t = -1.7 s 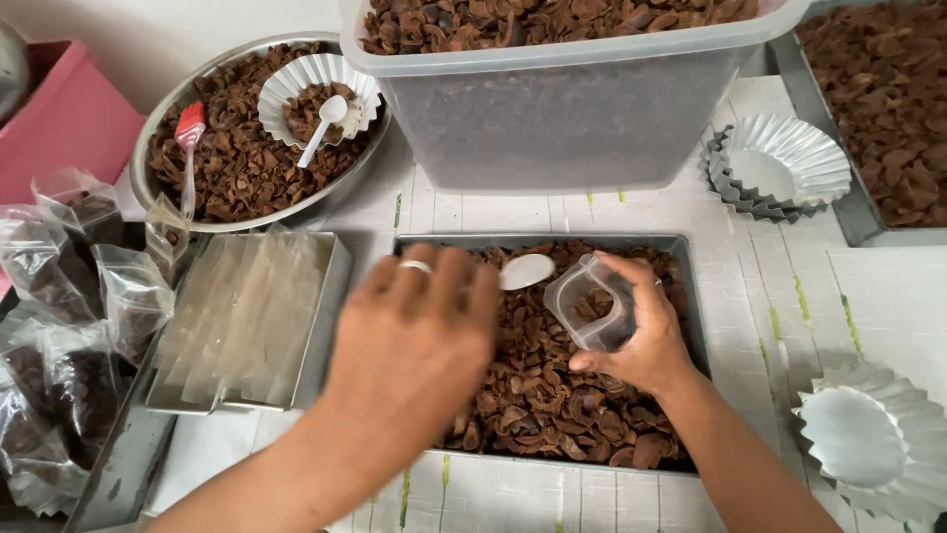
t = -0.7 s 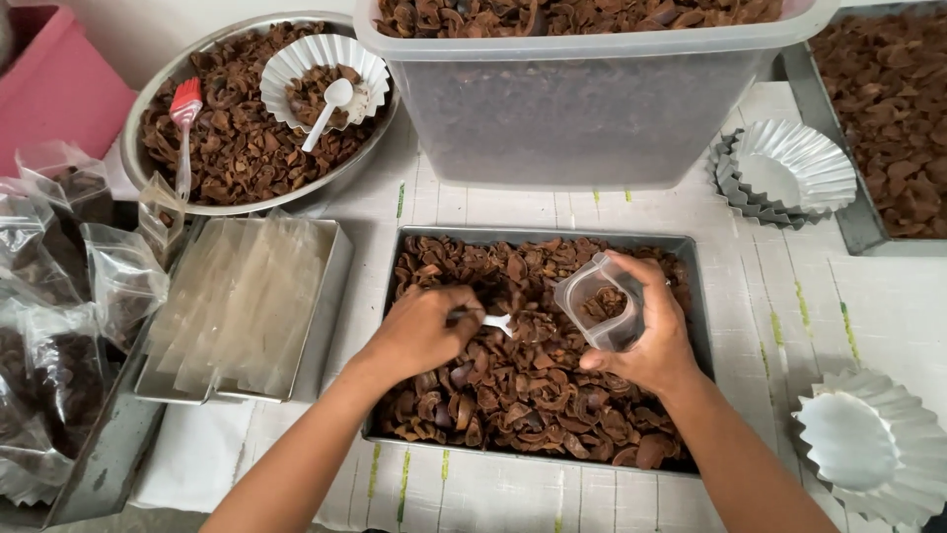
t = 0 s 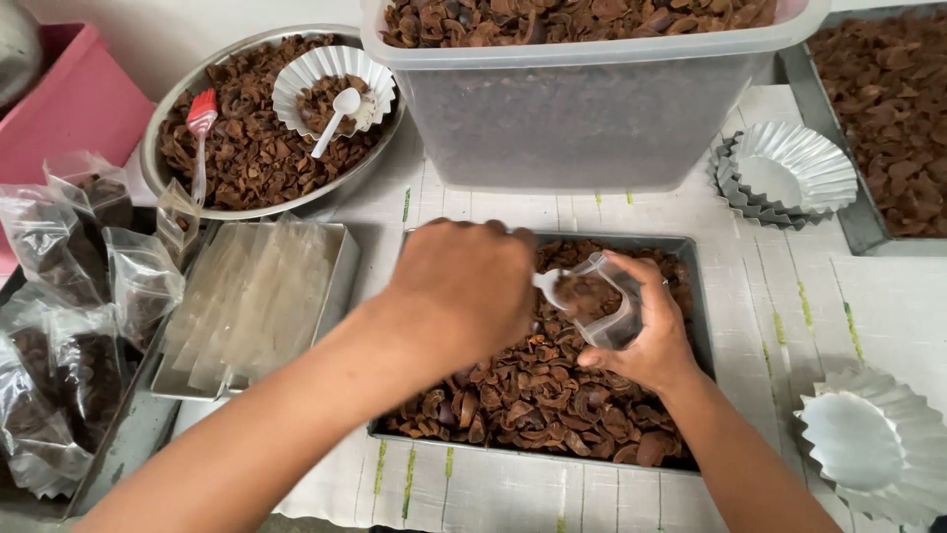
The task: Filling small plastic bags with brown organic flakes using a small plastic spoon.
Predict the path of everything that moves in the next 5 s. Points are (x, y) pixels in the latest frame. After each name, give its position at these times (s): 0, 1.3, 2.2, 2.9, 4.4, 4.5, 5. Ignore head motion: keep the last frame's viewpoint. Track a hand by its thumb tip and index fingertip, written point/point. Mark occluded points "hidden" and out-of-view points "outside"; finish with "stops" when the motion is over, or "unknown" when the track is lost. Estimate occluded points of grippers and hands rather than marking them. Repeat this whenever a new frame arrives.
white plastic spoon: (543, 280) (493, 312) hidden hidden (493, 251) (446, 272) (494, 312)
left hand: (501, 290)/(497, 286) (470, 307)/(481, 309) (553, 262)/(539, 271) (472, 318)/(469, 314) (465, 245)/(456, 249) (422, 268)/(422, 260) (484, 333)/(485, 328)
right hand: (570, 366)/(610, 256) (578, 363)/(614, 255) (581, 365)/(610, 258) (575, 359)/(614, 255) (591, 363)/(618, 259) (577, 360)/(614, 257) (580, 334)/(629, 259)

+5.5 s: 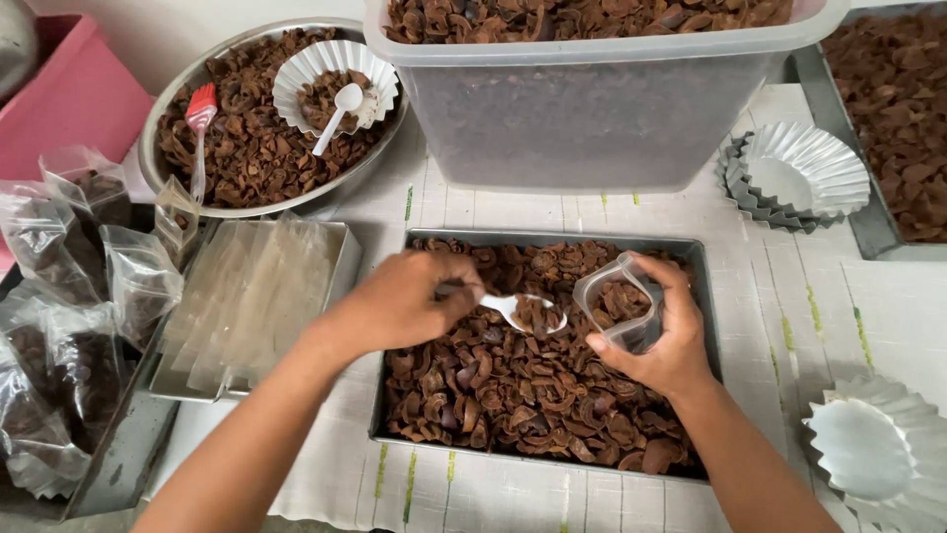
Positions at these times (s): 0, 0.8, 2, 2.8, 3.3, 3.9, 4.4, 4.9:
white plastic spoon: (503, 305) hidden (484, 324) (488, 294) (558, 258) (462, 263) (472, 284) (482, 290)
clear plastic bag with flakes: (621, 303) (702, 294) (647, 286) (630, 293) stops
left hand: (470, 300)/(481, 311) (660, 307)/(654, 288) (459, 338)/(454, 333) (454, 289)/(467, 295) (534, 249)/(520, 257) (441, 258)/(435, 259) (447, 279)/(451, 279) (494, 323)/(487, 319)
right hand: (589, 337)/(638, 260) (656, 322)/(673, 248) (608, 321)/(653, 243) (602, 325)/(643, 249) (596, 331)/(636, 246) (598, 328)/(640, 243) stops

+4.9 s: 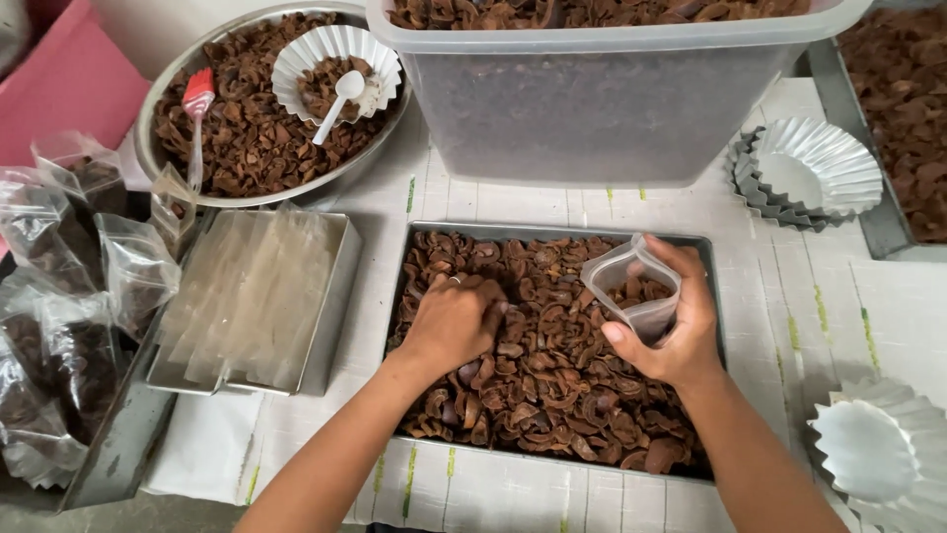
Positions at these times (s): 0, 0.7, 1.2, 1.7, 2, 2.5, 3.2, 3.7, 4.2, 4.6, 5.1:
white plastic spoon: (487, 286) (507, 299) (550, 249) (625, 241) (465, 272) (508, 312) (512, 259) (561, 258) (629, 257) (649, 282) (566, 231)
clear plastic bag with flakes: (633, 289) (634, 287) (637, 288) (637, 291) (639, 287) (656, 282) (644, 284) (644, 284) (651, 292) (671, 294) (767, 243)
left hand: (498, 318)/(491, 314) (478, 297)/(486, 298) (515, 236)/(512, 252) (579, 212)/(554, 230) (438, 268)/(445, 252) (515, 328)/(521, 327) (471, 266)/(482, 276) (589, 257)/(585, 229) (604, 268)/(596, 274) (622, 282)/(611, 288) (537, 283)/(524, 232)
right hand: (609, 325)/(654, 239) (606, 325)/(653, 238) (600, 329)/(652, 238) (598, 339)/(662, 237) (602, 325)/(663, 231) (612, 315)/(671, 231) (604, 322)/(660, 240) (610, 325)/(667, 232) (610, 321)/(662, 246) (625, 320)/(673, 257) (775, 243)/(792, 165)

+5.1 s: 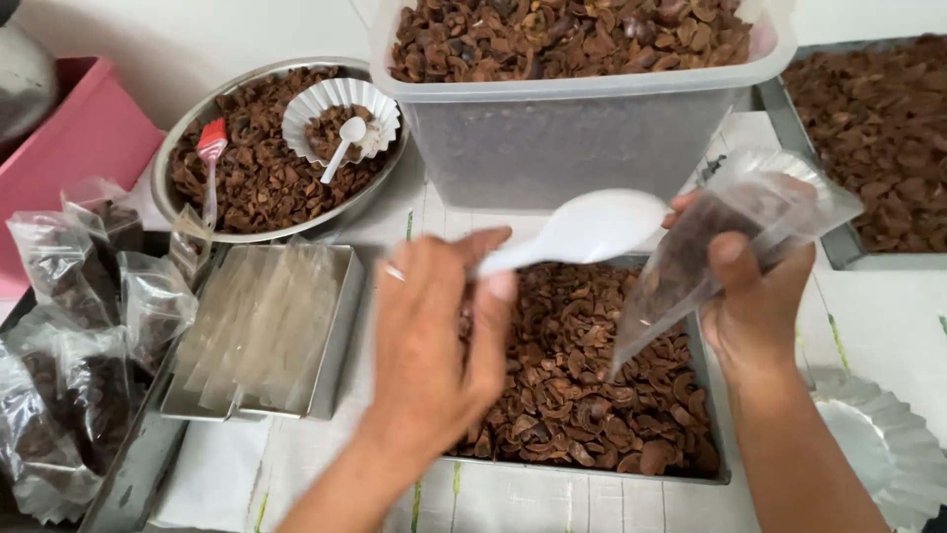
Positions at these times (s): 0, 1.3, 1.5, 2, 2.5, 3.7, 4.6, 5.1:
white plastic spoon: (545, 246) (537, 392) (565, 413) (585, 412) (473, 298) (505, 303) (640, 248) (498, 291)
clear plastic bag with flakes: (718, 252) (654, 267) (648, 261) (636, 283) (728, 299) (664, 331) (665, 307) (656, 307)
left hand: (522, 290)/(510, 249) (558, 376)/(560, 332) (544, 364)/(554, 329) (540, 360)/(560, 323) (479, 323)/(457, 306) (494, 304)/(499, 306) (588, 247)/(582, 268) (486, 294)/(477, 294)
right hand: (721, 250)/(735, 186) (675, 256)/(659, 221) (657, 289)/(665, 201) (573, 337)/(679, 206) (683, 296)/(770, 222) (608, 349)/(657, 296) (661, 293)/(675, 296) (613, 335)/(661, 272)

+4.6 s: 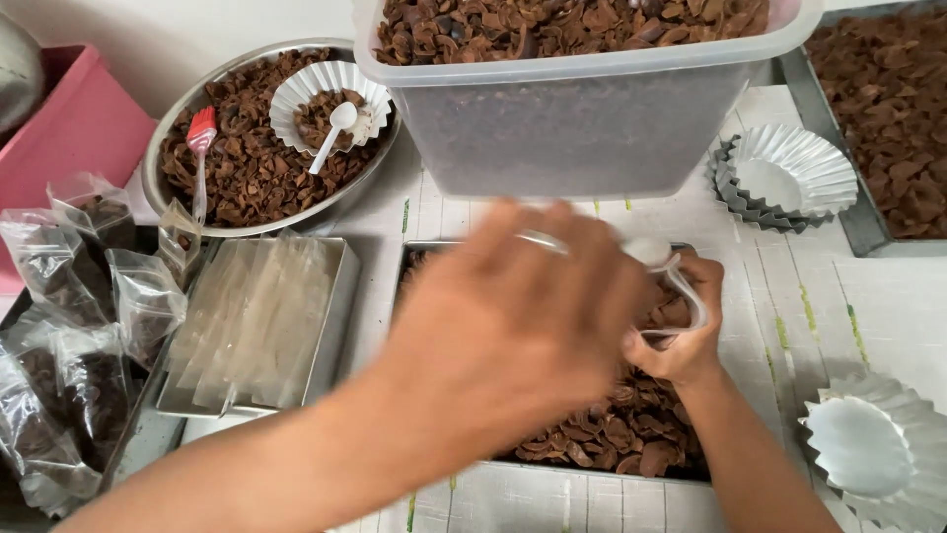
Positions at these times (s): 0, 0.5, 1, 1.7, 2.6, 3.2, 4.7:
white plastic spoon: (633, 252) (497, 286) (519, 305) (538, 257) (458, 278) (521, 309) (444, 330)
clear plastic bag with flakes: (670, 303) (661, 305) (657, 310) (642, 307) (661, 298) (668, 298) (742, 316)
left hand: (576, 250)/(569, 274) (484, 289)/(475, 289) (505, 303)/(506, 308) (518, 248)/(494, 272) (442, 279)/(438, 277) (506, 308)/(509, 313) (405, 342)/(424, 327)
right hand: (667, 289)/(682, 291) (614, 334)/(666, 267) (608, 338)/(656, 270) (606, 334)/(646, 272) (615, 329)/(662, 259) (623, 325)/(666, 256) (710, 360)/(734, 268)

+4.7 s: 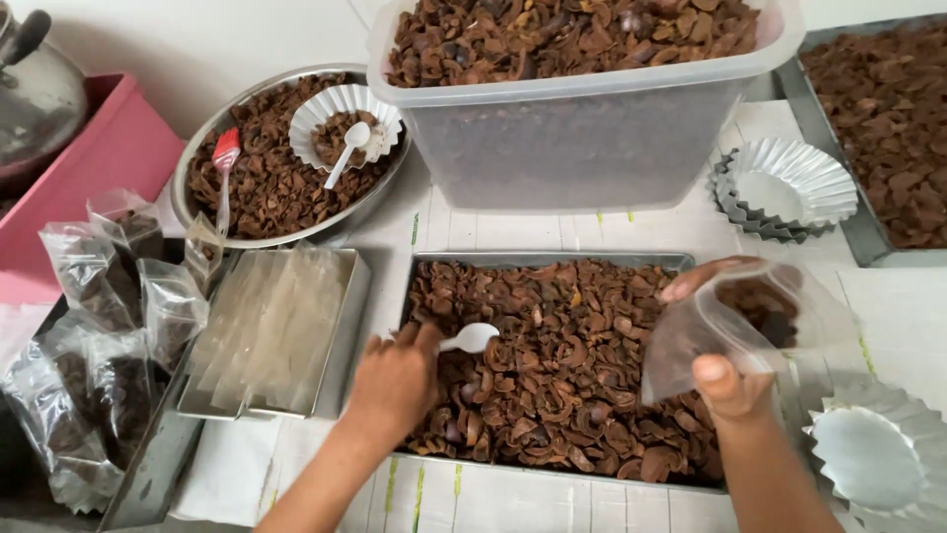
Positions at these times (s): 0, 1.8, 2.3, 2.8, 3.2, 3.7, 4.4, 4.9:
white plastic spoon: (453, 342) (432, 368) stops
clear plastic bag with flakes: (740, 326) outside outside outside outside outside hidden hidden
empty clear plastic bag: hidden hidden hidden hidden hidden (293, 281) (621, 279) (593, 221)
left hand: (415, 353)/(433, 338) outside (8, 370)/outside (290, 326)/(271, 310) (316, 317)/(318, 308) (288, 304)/(285, 312) (555, 297)/(565, 273) (540, 283)/(546, 267)
right hand: (706, 367)/(728, 279) (778, 339)/(765, 290) (665, 279)/(642, 260) (694, 336)/(691, 281) (640, 350)/(652, 312) (629, 357)/(639, 322) (683, 266)/(708, 263) (639, 309)/(730, 245)

